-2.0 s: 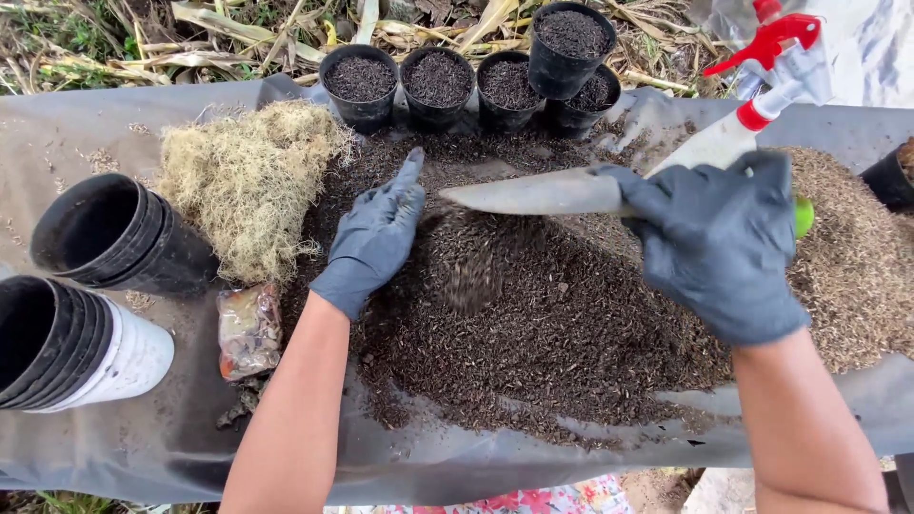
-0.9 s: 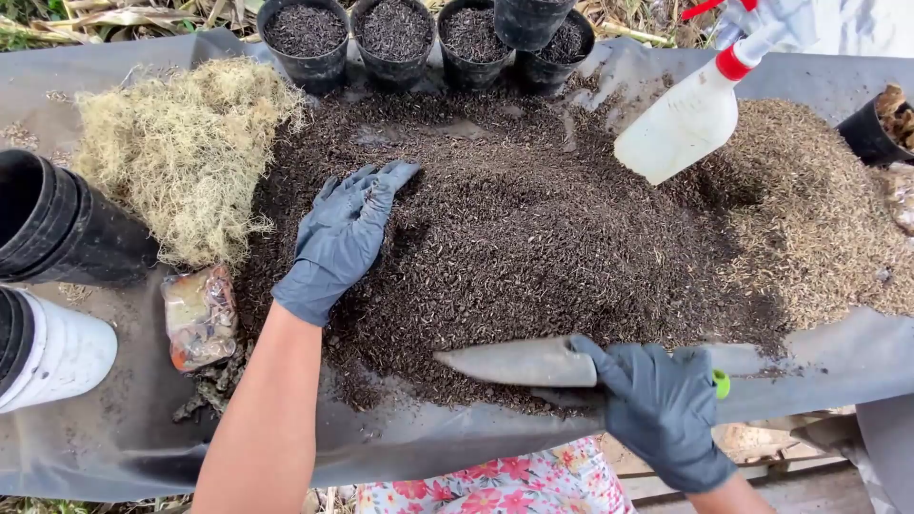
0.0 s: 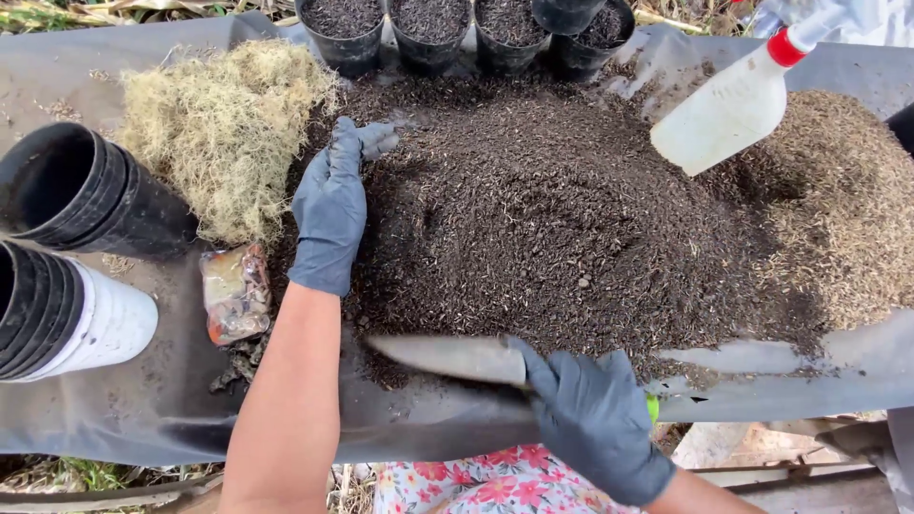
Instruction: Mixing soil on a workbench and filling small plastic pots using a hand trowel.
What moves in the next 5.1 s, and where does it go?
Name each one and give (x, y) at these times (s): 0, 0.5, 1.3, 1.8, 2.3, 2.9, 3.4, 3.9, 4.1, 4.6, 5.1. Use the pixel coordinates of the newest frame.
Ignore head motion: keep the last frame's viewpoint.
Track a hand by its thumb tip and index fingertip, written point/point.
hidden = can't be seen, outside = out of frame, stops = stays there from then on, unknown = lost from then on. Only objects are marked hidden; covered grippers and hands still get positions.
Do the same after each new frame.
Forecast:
metal hand trowel with green handle: (511, 367) (604, 316) (741, 357) (683, 266) (798, 312) (703, 225) (576, 194) (624, 238) (673, 240) (672, 125) (600, 125)
pile of dark soil mixed with husks: (543, 236) (533, 237) (532, 243) (525, 239) (530, 240) (520, 244) (524, 248) (523, 265) (531, 254) (529, 246) (523, 250)
left hand: (347, 130)/(389, 130) (395, 153)/(407, 145) (406, 160)/(411, 150) (413, 156)/(415, 148) (413, 167)/(414, 148) (423, 168)/(408, 150) (401, 152)/(416, 119) (466, 211)/(468, 163) (452, 253)/(466, 214) (439, 130)/(439, 118) (462, 114)/(455, 102)
right hand: (549, 380)/(523, 328) (635, 325)/(649, 348) (749, 366)/(749, 339) (720, 263)/(705, 239) (795, 326)/(819, 344) (694, 252)/(711, 273) (602, 222)/(608, 215) (678, 220)/(638, 188) (730, 234)/(681, 218) (680, 153)/(700, 158) (612, 158)/(612, 158)

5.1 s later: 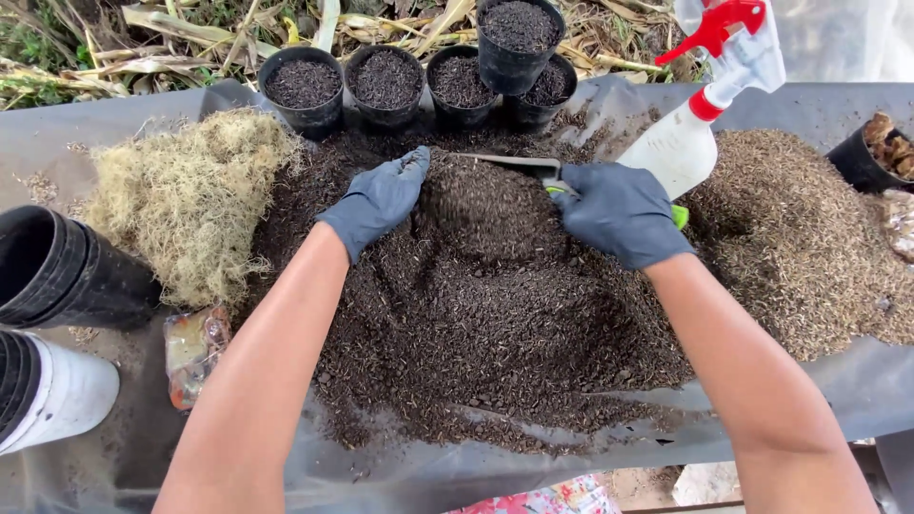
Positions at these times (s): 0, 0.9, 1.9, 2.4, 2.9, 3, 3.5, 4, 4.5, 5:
metal hand trowel with green handle: (550, 173) (658, 274) (589, 282) (501, 143) (471, 145) (449, 140) (450, 171) (467, 173) (589, 165) (584, 200)
left hand: (423, 166)/(419, 153) (373, 231)/(376, 201) (316, 205)/(363, 199) (300, 203)/(334, 193) (300, 199)/(321, 198) (298, 197)/(317, 199) (279, 190)/(295, 174) (326, 195)/(325, 208) (309, 208)/(327, 174) (369, 220)/(342, 192)
right hand: (563, 204)/(565, 203) (674, 296)/(681, 301) (592, 280)/(610, 296) (516, 173)/(521, 159) (484, 174)/(481, 155) (469, 172)/(467, 152) (472, 190)/(462, 165) (482, 195)/(482, 189) (592, 184)/(603, 168) (592, 233)/(591, 222)

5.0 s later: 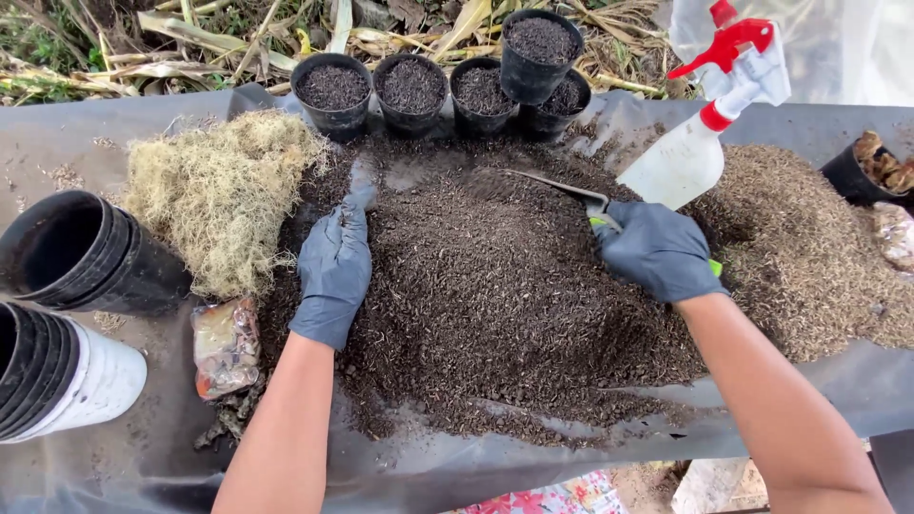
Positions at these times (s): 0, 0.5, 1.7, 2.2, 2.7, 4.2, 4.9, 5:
metal hand trowel with green handle: (597, 206) (568, 172) (625, 229) (596, 221) (584, 290) (670, 273) (670, 267) (669, 266)
left hand: (387, 222)/(360, 195) (376, 202)/(363, 198) (382, 209)/(363, 203) (362, 198)/(370, 194) (443, 270)/(443, 212) (373, 310)/(306, 276) (355, 174)/(363, 172) (372, 173)/(386, 209)
right hand: (604, 236)/(602, 227) (585, 195)/(583, 185) (621, 260)/(638, 262) (619, 248)/(610, 212) (592, 322)/(599, 299) (673, 281)/(691, 269) (663, 278)/(670, 283) (661, 277)/(670, 292)

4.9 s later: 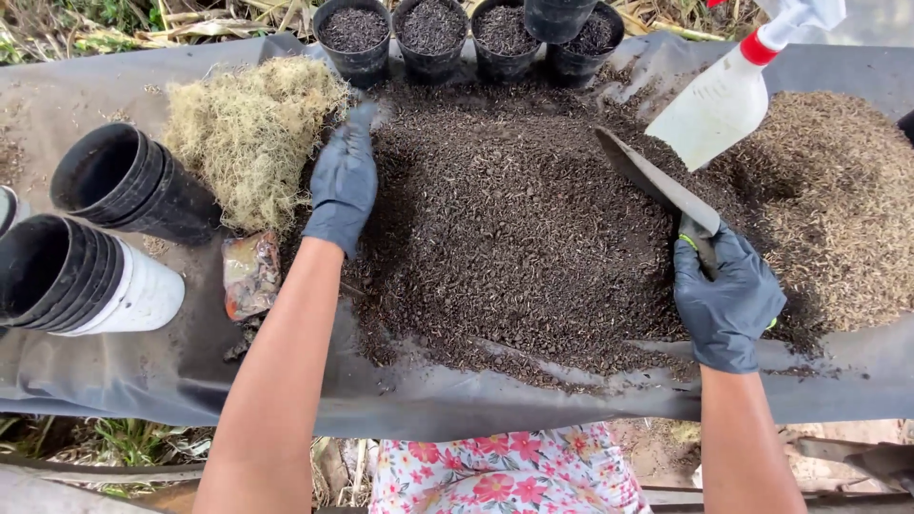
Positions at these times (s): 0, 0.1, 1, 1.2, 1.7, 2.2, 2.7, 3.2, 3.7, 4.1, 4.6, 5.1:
metal hand trowel with green handle: (694, 220) (693, 219) (655, 195) (570, 181) (557, 237) (519, 386) (514, 272) (508, 258) (671, 374) (613, 245) (550, 205) (642, 130)
pile of dark soil mixed with husks: (521, 240) (523, 238) (506, 237) (497, 239) (501, 238) (510, 234) (501, 230) (508, 225) (521, 230) (515, 233) stops
left hand: (364, 110)/(377, 111) (382, 110)/(401, 152) (369, 157)/(383, 135) (367, 162)/(386, 139) (357, 167)/(393, 142) (311, 159)/(373, 141) (291, 156)/(365, 135) (343, 151)/(389, 134) (377, 154)/(388, 144) (374, 145)/(385, 143) (438, 204)/(435, 140) (418, 211)/(418, 151)
right hand: (684, 232)/(693, 238) (683, 231)/(692, 247) (648, 215)/(660, 200) (573, 207)/(590, 181) (589, 252)/(588, 226) (556, 387)/(524, 350) (523, 285)/(524, 275) (538, 287)/(538, 264) (689, 373)/(675, 359) (641, 250)/(626, 230) (557, 229)/(574, 211) (647, 158)/(660, 139)

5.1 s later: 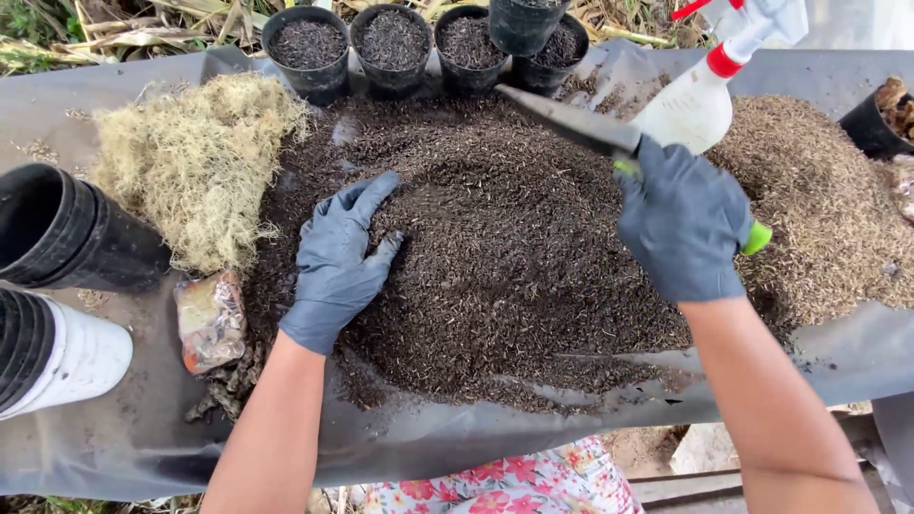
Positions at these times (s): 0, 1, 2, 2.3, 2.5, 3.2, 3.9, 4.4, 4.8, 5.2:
metal hand trowel with green handle: (623, 146) (471, 146) (777, 294) (729, 283) (695, 281) (676, 212) (640, 157) (600, 173) (513, 141) (575, 168)
left hand: (397, 237)/(394, 174) (327, 187)/(330, 154) (410, 236)/(408, 181) (412, 234)/(409, 181) (413, 232)/(410, 179) (412, 230)/(409, 179) (411, 227)/(410, 182) (403, 219)/(408, 178) (356, 194)/(355, 148) (369, 198)/(377, 157)
right hand: (630, 173)/(640, 153) (497, 174)/(478, 156) (768, 309)/(798, 317) (716, 301)/(727, 321) (700, 296)/(686, 284) (673, 231)/(683, 245) (634, 182)/(655, 170) (609, 196)/(609, 166) (527, 164)/(519, 144) (586, 186)/(588, 165)

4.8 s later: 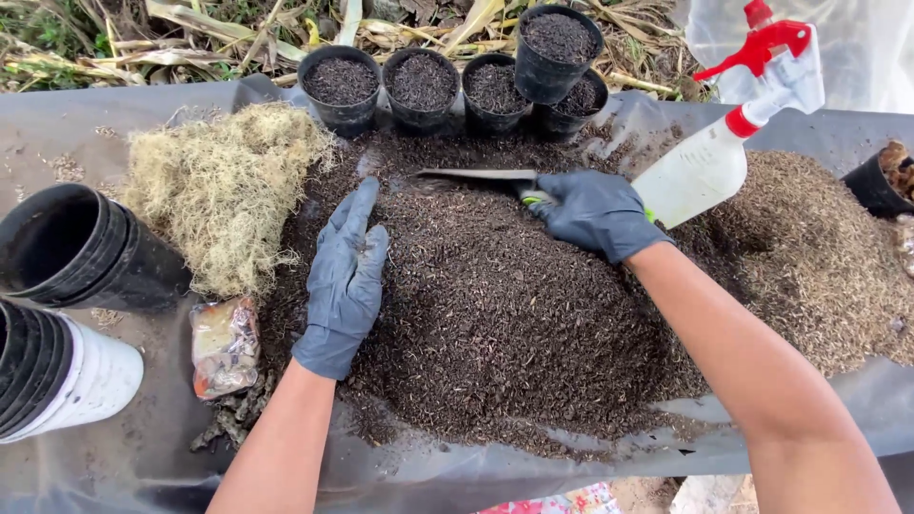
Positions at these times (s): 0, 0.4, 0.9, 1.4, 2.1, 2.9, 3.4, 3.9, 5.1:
metal hand trowel with green handle: (528, 183) (593, 217) (678, 290) (687, 327) (779, 289) (669, 230) (622, 197) (608, 176) (458, 161)
pile of dark soil mixed with husks: (507, 307) (511, 316) (523, 316) (518, 320) (521, 325) (508, 318) (509, 317) (516, 314) (503, 318)
left hand: (380, 232)/(382, 186) (395, 238)/(403, 197) (431, 279)/(438, 222) (395, 284)/(425, 221) (401, 274)/(427, 225) (361, 229)/(358, 190) (364, 222)/(359, 188) (363, 226)/(356, 192) (297, 209)/(284, 187)
right hand: (541, 206)/(533, 186) (604, 235)/(606, 215) (707, 304)/(689, 277) (719, 342)/(693, 325) (772, 309)/(797, 295) (675, 253)/(683, 229) (626, 223)/(634, 218) (619, 209)/(616, 190) (472, 183)/(463, 158)

